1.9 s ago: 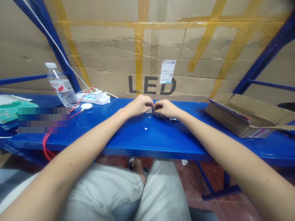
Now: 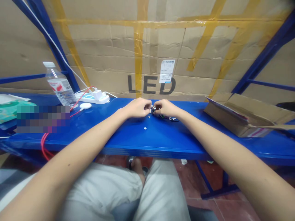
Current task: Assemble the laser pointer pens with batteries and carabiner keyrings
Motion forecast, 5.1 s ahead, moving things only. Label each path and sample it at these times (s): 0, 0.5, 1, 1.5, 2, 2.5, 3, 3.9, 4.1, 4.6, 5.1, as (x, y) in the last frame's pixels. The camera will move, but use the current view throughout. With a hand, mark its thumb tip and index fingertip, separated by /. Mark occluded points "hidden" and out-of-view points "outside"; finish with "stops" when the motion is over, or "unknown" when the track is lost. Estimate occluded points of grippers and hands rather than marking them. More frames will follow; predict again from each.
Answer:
green laser pointer pen: (154, 109) (154, 109) (153, 110) (153, 110) (152, 111) (152, 109) (151, 110) (150, 108) (150, 108) (153, 101) (152, 100)
left hand: (147, 110)/(150, 111) (149, 113)/(151, 113) (153, 110)/(153, 111) (138, 107)/(141, 107) (143, 104)/(145, 105) (151, 105)/(154, 106) (151, 105)/(154, 106) (151, 103)/(153, 102) (148, 106)/(148, 106) (153, 105)/(150, 109) (153, 101)/(151, 103)
right hand: (156, 112)/(156, 112) (156, 114)/(155, 112) (155, 114)/(154, 112) (152, 115)/(155, 113) (151, 116)/(153, 114) (151, 115)/(152, 114) (149, 112)/(150, 111) (150, 107)/(151, 105) (149, 105)/(151, 104) (152, 97)/(155, 98) (153, 100)/(155, 99)

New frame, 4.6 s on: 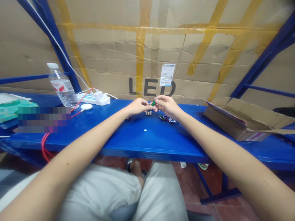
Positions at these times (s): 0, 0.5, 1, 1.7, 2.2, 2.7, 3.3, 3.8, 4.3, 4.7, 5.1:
green laser pointer pen: (153, 103) (153, 102) (154, 104) (150, 107) (150, 107) (154, 109) (154, 109) (152, 107) (152, 107) (154, 107) (154, 104)
left hand: (154, 108)/(150, 111) (153, 104)/(151, 105) (153, 105)/(152, 106) (154, 109)/(153, 109) (154, 108)/(154, 108) (153, 109)/(154, 109) (153, 108)/(154, 109) (155, 108)/(155, 108) (156, 108)/(155, 109) (156, 109)/(155, 111) (155, 106)/(156, 107)
right hand: (152, 99)/(155, 101) (154, 102)/(156, 102) (155, 105)/(156, 108) (155, 109)/(159, 113) (154, 109)/(160, 112) (153, 111)/(160, 114) (155, 111)/(160, 114) (157, 110)/(159, 112) (156, 110)/(159, 112) (158, 111)/(159, 111) (156, 107)/(158, 109)

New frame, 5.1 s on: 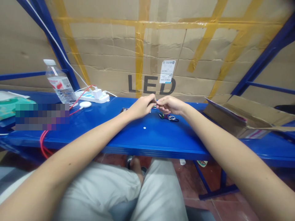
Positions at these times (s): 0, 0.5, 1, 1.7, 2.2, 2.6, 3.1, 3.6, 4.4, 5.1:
green laser pointer pen: (153, 102) (142, 95) (139, 95) (143, 99) (148, 100) (148, 102) (147, 102) (148, 103) (148, 103) (148, 99)
end cap with green carabiner keyring: hidden hidden hidden (158, 108) (157, 104) stops
left hand: (155, 104)/(155, 105) (147, 96)/(148, 96) (144, 97)/(145, 96) (146, 99)/(147, 97) (154, 104)/(154, 103) (150, 104)/(150, 104) (150, 104)/(150, 104) (151, 105)/(152, 103) (150, 104)/(151, 104) (148, 99)/(148, 97)
right hand: (156, 105)/(158, 107) (161, 105)/(160, 107) (160, 111)/(156, 112) (157, 106)/(157, 105) (152, 103)/(156, 103) (153, 104)/(156, 104) (155, 106)/(157, 104) (157, 102)/(157, 104) (155, 103)/(155, 104) (155, 105)/(152, 102)

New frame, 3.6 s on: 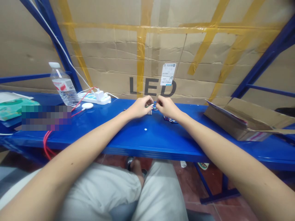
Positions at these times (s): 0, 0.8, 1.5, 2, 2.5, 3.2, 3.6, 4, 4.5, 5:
left hand: (152, 107)/(153, 105) (151, 105)/(152, 105) (149, 101)/(149, 98) (155, 101)/(153, 100) (141, 84)/(151, 93) (138, 84)/(146, 95) (137, 84)/(146, 95) stops
right hand: (157, 104)/(158, 106) (156, 104)/(155, 106) (156, 107)/(153, 104) (152, 104)/(155, 107) (152, 107)/(153, 108) (154, 106)/(153, 109) stops

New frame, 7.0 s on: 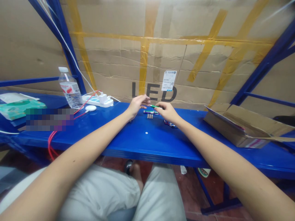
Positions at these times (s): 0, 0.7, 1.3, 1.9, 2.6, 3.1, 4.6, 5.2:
green laser pointer pen: (154, 107) (152, 105) (150, 110) stops
purple laser pointer pen: hidden (131, 118) (131, 118) (131, 118) (131, 118) (131, 118) (133, 116) (138, 120)
left hand: (148, 94)/(151, 99) (147, 105)/(148, 105) (145, 108)/(149, 109) (152, 104)/(152, 110) (141, 105)/(143, 105) (132, 114)/(135, 113) (130, 115)/(135, 113) (136, 112)/(138, 113)
right hand: (155, 108)/(155, 110) (158, 107)/(157, 107) (159, 111)/(155, 110) (161, 110)/(154, 110) (163, 110)/(157, 108) (161, 110)/(155, 108) (158, 110)/(152, 109) (158, 110)/(152, 109)

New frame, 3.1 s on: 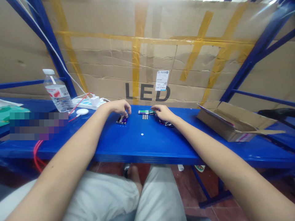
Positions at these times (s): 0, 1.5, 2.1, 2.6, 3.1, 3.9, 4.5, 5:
purple laser pointer pen: (126, 119) (128, 118) (133, 121) (143, 115) (153, 108) stops
left hand: (127, 116)/(129, 114) (125, 117)/(130, 115) (131, 114)/(133, 115) (132, 116)/(135, 115) (137, 119)/(136, 117) (141, 115)/(147, 118) (136, 116)/(143, 117) (135, 117)/(142, 119)
right hand: (156, 111)/(150, 109) (153, 111)/(147, 110) (152, 110)/(147, 110) (130, 127)/(132, 126) (157, 110)/(153, 110) (158, 110)/(155, 109) stops

